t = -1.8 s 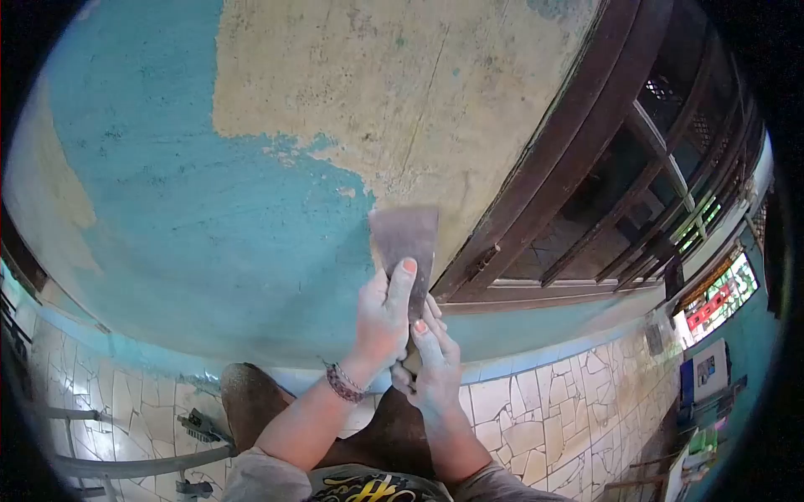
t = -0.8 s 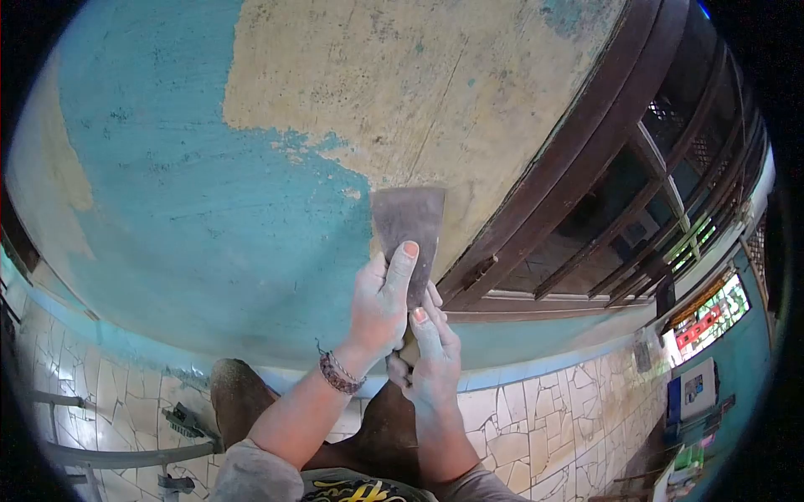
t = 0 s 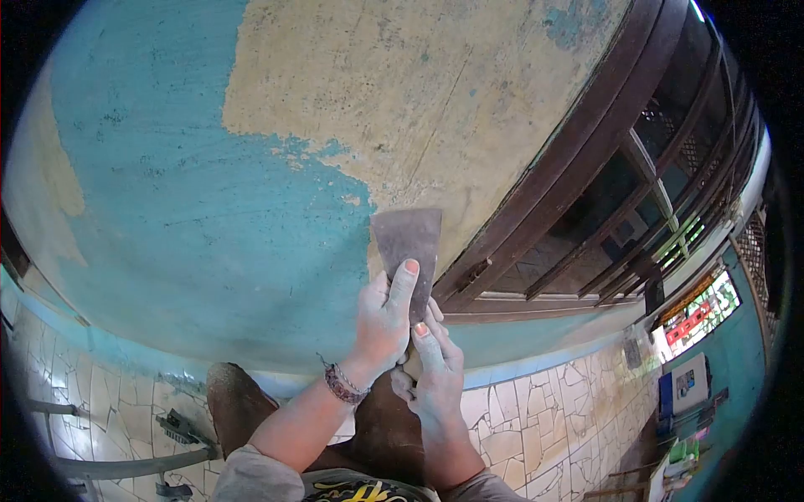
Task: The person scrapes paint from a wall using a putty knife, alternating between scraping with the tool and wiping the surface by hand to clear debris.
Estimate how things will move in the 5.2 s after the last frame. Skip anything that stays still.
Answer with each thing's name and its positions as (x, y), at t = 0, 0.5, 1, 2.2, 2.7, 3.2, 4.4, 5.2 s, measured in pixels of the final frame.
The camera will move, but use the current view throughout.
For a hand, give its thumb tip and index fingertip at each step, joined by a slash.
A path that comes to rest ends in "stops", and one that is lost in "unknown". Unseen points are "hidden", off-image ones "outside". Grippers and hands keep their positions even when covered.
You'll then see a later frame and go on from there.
metal putty knife with wooden handle: (410, 286) (403, 299) (402, 282) (404, 290) (399, 288) (408, 277) (361, 345) (371, 420)
left hand: (411, 265)/(420, 281) (403, 277)/(413, 291) (401, 259)/(411, 284) (406, 266)/(415, 287) (404, 264)/(409, 283) (415, 257)/(421, 281) (357, 334)/(363, 345) (345, 304)/(362, 277)
right hand: (421, 326)/(409, 303) (412, 334)/(411, 306) (410, 325)/(403, 296) (411, 326)/(403, 300) (408, 327)/(400, 299) (422, 317)/(410, 289) (372, 375)/(368, 359) (379, 437)/(372, 431)

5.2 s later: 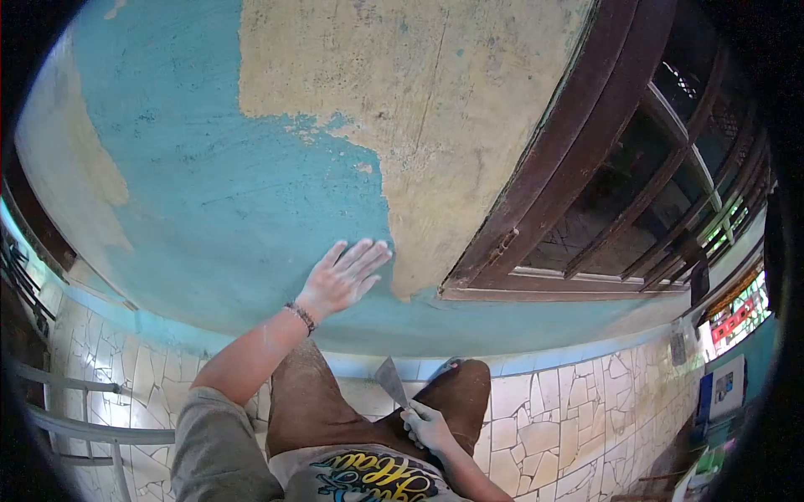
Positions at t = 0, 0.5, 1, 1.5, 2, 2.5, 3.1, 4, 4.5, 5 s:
metal putty knife with wooden handle: (398, 395) (410, 369) (442, 262) (453, 257) (448, 265) (450, 242) (448, 218) (427, 229) (450, 222) (446, 220)
left hand: (374, 275)/(389, 248) (394, 266)/(396, 231) (467, 273)/(459, 234) (464, 232)/(446, 246) (457, 251)/(450, 245) (464, 210)/(445, 235) (435, 257)/(397, 205) (404, 241)/(399, 226) (461, 229)/(405, 203) (460, 233)/(407, 193)
right hand: (404, 413)/(399, 407) (417, 398)/(416, 381) (468, 300)/(466, 271) (479, 288)/(469, 250) (477, 299)/(468, 267) (527, 274)/(517, 257) (583, 279)/(537, 283) (529, 271)/(500, 276) (570, 259)/(537, 275) (570, 270)/(529, 276)

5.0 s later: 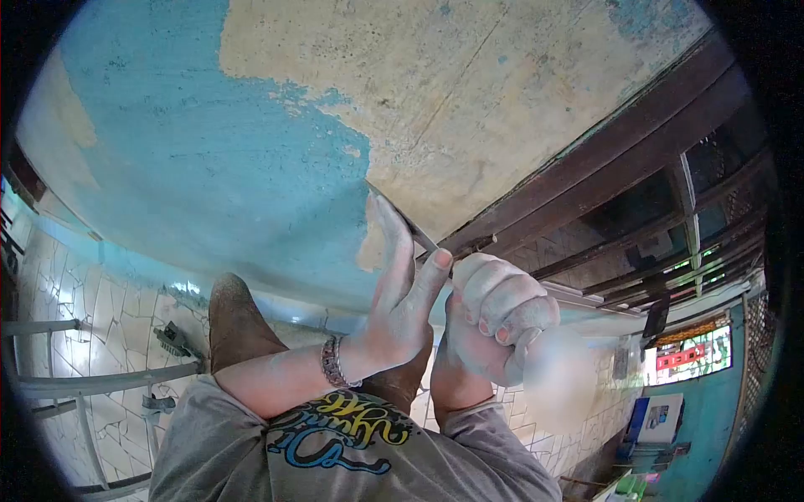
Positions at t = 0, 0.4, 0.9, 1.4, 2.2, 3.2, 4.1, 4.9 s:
metal putty knife with wooden handle: (433, 248) (455, 260) (432, 254) (424, 248) (443, 253) (431, 243) (441, 209) (439, 212)
left hand: (444, 257)/(396, 193) (455, 266)/(392, 199) (426, 270)/(385, 216) (410, 262)/(389, 211) (413, 268)/(391, 214) (408, 284)/(386, 219) (408, 276)/(387, 174) (423, 282)/(398, 168)
right hand: (542, 358)/(501, 334) (534, 344)/(503, 340) (522, 333)/(488, 329) (524, 347)/(493, 342) (547, 369)/(516, 354) (555, 349)/(516, 333) (591, 334)/(547, 340) (589, 355)/(544, 331)

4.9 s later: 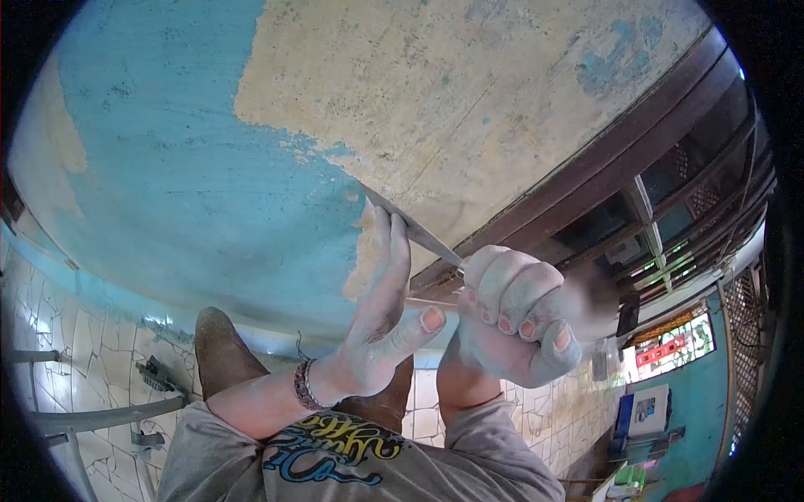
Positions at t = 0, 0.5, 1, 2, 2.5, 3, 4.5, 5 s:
metal putty knife with wooden handle: (446, 254) (443, 259) (455, 265) (430, 260) (446, 264) (415, 264) (440, 244) (446, 254)
right hand: (564, 342)/(530, 332) (554, 335)/(527, 341) (563, 348)/(531, 335) (552, 334)/(518, 328) (565, 350)/(530, 339) (526, 310)/(497, 314) (577, 349)/(534, 333) (553, 348)/(514, 339)

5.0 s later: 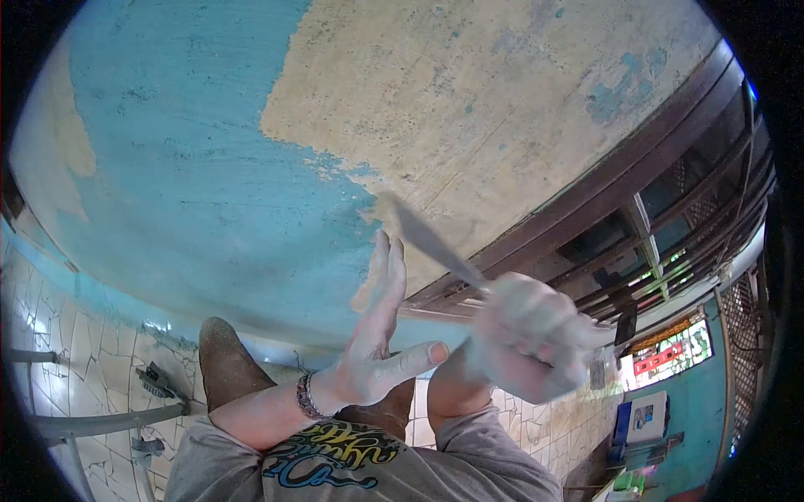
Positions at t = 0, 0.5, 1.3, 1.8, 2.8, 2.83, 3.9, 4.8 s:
metal putty knife with wooden handle: (467, 274) (477, 283) (457, 276) (453, 273) (441, 275) (442, 275) (446, 276) (418, 299)
left hand: (446, 351)/(393, 242) (447, 353)/(397, 248) (461, 354)/(409, 246) (463, 352)/(405, 242) (446, 346)/(397, 240) (446, 346)/(397, 240) (429, 347)/(374, 241) (422, 330)/(401, 257)
right hand: (562, 356)/(527, 349) (587, 370)/(551, 365) (564, 349)/(529, 345) (563, 346)/(525, 344) (560, 363)/(519, 352) (567, 365)/(526, 355) (552, 358)/(521, 352) (414, 341)/(422, 300)

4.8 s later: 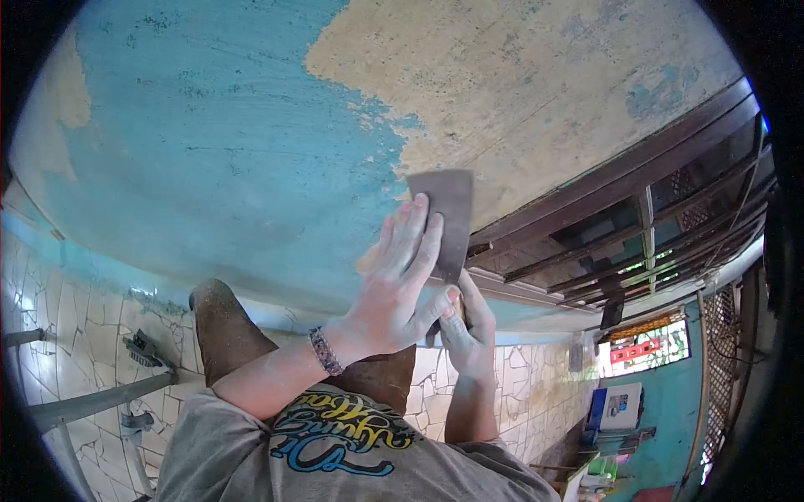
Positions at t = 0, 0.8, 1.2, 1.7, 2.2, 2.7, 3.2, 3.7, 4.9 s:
metal putty knife with wooden handle: (447, 261) (445, 248) (440, 240) (441, 236) (438, 237) (434, 238) (438, 244) (434, 240) (428, 234)
left hand: (452, 293)/(436, 216) (468, 286)/(447, 207) (468, 279)/(448, 197) (463, 285)/(448, 200) (460, 287)/(444, 201) (454, 291)/(448, 211) (459, 292)/(457, 209) (452, 295)/(456, 216) (446, 294)/(442, 219)
right hand: (440, 305)/(446, 263) (457, 274)/(448, 238) (448, 271)/(443, 235) (451, 272)/(448, 235) (446, 266)/(442, 232) (442, 263)/(435, 228) (445, 267)/(443, 229) (437, 260)/(432, 225) (425, 265)/(418, 227)

